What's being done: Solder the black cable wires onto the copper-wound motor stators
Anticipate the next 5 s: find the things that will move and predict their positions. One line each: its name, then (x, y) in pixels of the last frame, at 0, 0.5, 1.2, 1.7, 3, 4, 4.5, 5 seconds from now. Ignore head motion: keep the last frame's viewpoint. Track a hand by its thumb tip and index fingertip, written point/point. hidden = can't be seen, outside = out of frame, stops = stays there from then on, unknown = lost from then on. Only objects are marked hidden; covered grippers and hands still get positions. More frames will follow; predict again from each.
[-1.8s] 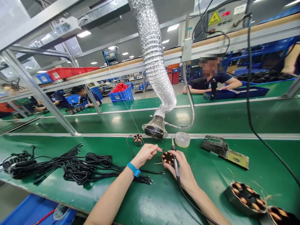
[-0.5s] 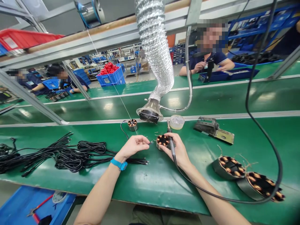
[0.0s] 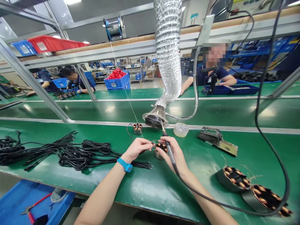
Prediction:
soldering iron: (169, 149) (162, 148) (164, 149) (176, 147) (182, 154) (161, 146) (168, 149) (175, 152)
left hand: (154, 146)/(151, 150) (154, 143)/(152, 145) (155, 147)/(153, 151) (152, 141)/(150, 144) (152, 140)/(151, 143) (154, 142)/(154, 144) unknown
right hand: (159, 148)/(161, 140) (156, 146)/(155, 141) (158, 146)/(157, 141) (167, 143)/(164, 138) (170, 147)/(166, 148) (156, 143)/(153, 137) unknown

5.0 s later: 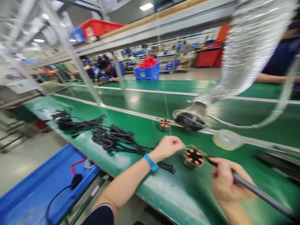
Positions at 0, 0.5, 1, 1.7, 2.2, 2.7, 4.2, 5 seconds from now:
soldering iron: (225, 174) (240, 184) (244, 183) (241, 182) (200, 160) (203, 161) (201, 165) (203, 165)
left hand: (185, 147)/(184, 150) (186, 148)/(185, 151) (186, 147)/(183, 150) (186, 148)/(183, 151) (189, 148)/(187, 152) (187, 153)/(184, 154) (188, 154)/(184, 155) (187, 151)/(184, 155)

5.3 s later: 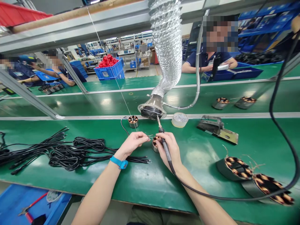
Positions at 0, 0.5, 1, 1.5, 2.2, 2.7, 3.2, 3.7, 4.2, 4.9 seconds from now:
soldering iron: (164, 144) (179, 151) (179, 162) (180, 160) (183, 161) (184, 161) (184, 161) (186, 160) (187, 161) (168, 149)
right hand: (158, 141)/(156, 136) (169, 142)/(165, 141) (167, 153)/(162, 155) (167, 150)/(163, 153) (170, 150)/(165, 152) (171, 150)/(166, 152) (172, 151)/(166, 152) (174, 150)/(168, 151) (174, 150)/(168, 151) (164, 143)/(161, 137)

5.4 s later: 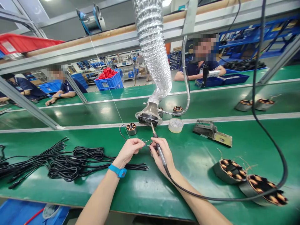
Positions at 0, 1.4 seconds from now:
soldering iron: (159, 149) (179, 147)
left hand: (146, 143)/(144, 147) (143, 135)/(144, 132)
right hand: (153, 147)/(151, 139) (173, 140)/(173, 135)

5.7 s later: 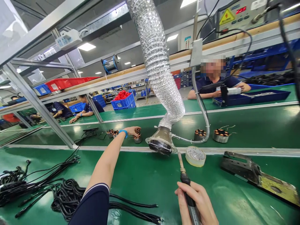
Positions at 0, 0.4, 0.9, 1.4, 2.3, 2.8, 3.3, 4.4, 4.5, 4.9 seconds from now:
soldering iron: (188, 194) (194, 207) outside hidden outside (196, 224) outside (207, 203) (208, 204) (209, 220)
copper-wound motor stator: (136, 132) (134, 134) (133, 153) (204, 196) (201, 194) (201, 194) (201, 194) (198, 193) (198, 192) (198, 210)
copper-wound motor stator: (138, 137) (134, 140) (133, 161) outside outside (183, 217) (185, 217) (182, 208) (176, 196) (168, 173)
left hand: (137, 137)/(140, 129) (133, 138)/(139, 131) (131, 156)/(138, 151) (218, 212)/(213, 191) (175, 210)/(172, 214) (175, 190)/(175, 198) (180, 203)/(181, 213) outside/(177, 199) (183, 212)/(173, 189) (169, 190)/(167, 189)
right hand: (179, 192)/(177, 185) (190, 200)/(184, 190) (211, 220)/(206, 208) outside outside outside/(184, 217) outside/(184, 213) (200, 198)/(194, 186) (201, 196)/(194, 185) (200, 213)/(191, 199)

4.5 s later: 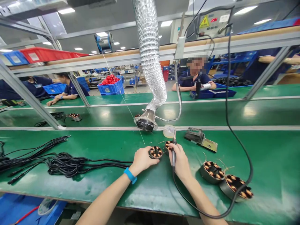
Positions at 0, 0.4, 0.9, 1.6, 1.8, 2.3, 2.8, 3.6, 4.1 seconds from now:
soldering iron: (174, 153) (173, 159) (170, 160) (170, 161) (170, 161) (170, 160) (169, 160) (164, 152) hidden
copper-wound motor stator: (169, 147) (167, 155) (162, 158) (162, 157) (162, 157) (162, 157) (162, 154) (156, 149) hidden
copper-wound motor stator: (156, 153) (151, 141) stops
copper-wound motor stator: (137, 118) (137, 118) (137, 118) (137, 118) (137, 118) (137, 118) (137, 118) (112, 117) (115, 117)
copper-wound motor stator: (175, 118) (175, 118) (175, 118) (175, 118) (175, 118) (175, 118) (175, 118) (175, 118) (119, 119)
left hand: (159, 160)/(154, 150) (151, 149)/(150, 150) (153, 152)/(153, 155) (153, 152)/(153, 158) (156, 150)/(158, 155) (155, 150)/(155, 159) (157, 148)/(159, 158) (112, 120)/(115, 114) (119, 121)/(119, 117)
right hand: (170, 149)/(168, 144) (168, 157)/(165, 151) (163, 160)/(163, 152) (162, 160)/(163, 152) (163, 160)/(163, 153) (162, 160)/(163, 152) (161, 158)/(162, 151) (158, 153)/(158, 146) unknown

